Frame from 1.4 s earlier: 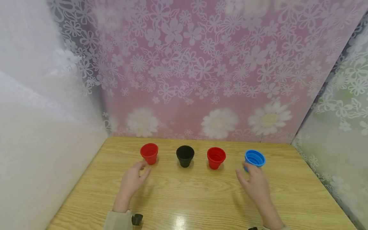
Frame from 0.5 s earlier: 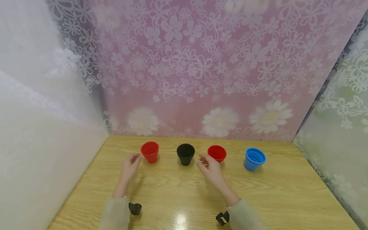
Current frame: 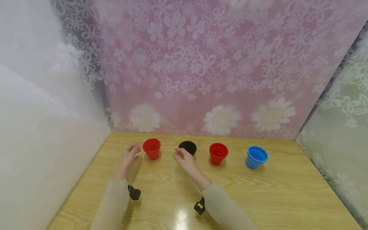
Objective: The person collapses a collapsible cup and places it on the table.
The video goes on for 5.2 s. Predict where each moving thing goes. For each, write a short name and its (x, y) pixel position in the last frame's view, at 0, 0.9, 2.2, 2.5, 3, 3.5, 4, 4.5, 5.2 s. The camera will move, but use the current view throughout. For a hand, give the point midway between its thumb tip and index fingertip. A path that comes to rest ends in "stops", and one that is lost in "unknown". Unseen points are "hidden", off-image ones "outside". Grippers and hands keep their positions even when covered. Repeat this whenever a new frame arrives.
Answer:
red collapsible cup: (152, 148) (152, 148) (153, 149) (153, 150) (161, 155) (178, 160) (192, 162) (197, 161) (197, 162)
left hand: (144, 145) (144, 144) (149, 146) (149, 147) (158, 154) (174, 159) (187, 159) (192, 159) (192, 160)
right hand: (178, 152) (167, 145) (163, 147) (163, 148) (173, 153) (190, 156) (204, 158) (209, 158) (210, 159)

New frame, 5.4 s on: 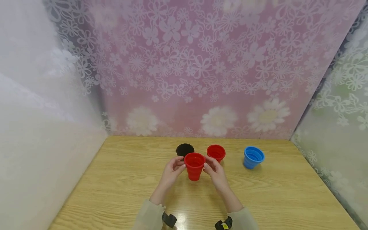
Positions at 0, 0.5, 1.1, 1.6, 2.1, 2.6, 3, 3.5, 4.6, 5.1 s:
red collapsible cup: (194, 166) (193, 170) (193, 173) (195, 169) (197, 165) (195, 165) (195, 164) (195, 163) (194, 159) (196, 158)
left hand: (189, 161) (189, 160) (188, 164) (194, 159) (196, 157) (194, 156) (195, 154) stops

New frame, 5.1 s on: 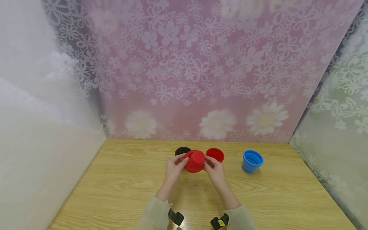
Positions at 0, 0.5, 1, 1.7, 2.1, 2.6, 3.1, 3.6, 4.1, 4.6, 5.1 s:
red collapsible cup: (195, 161) (196, 159) (196, 159) (192, 157) (194, 160) (194, 164) (192, 172) (193, 169) (193, 156) (195, 157) (193, 162)
right hand: (206, 159) (207, 156) (207, 157) (204, 157) (206, 158) (205, 160) (201, 164) (204, 160) (207, 153) (206, 155) (203, 157)

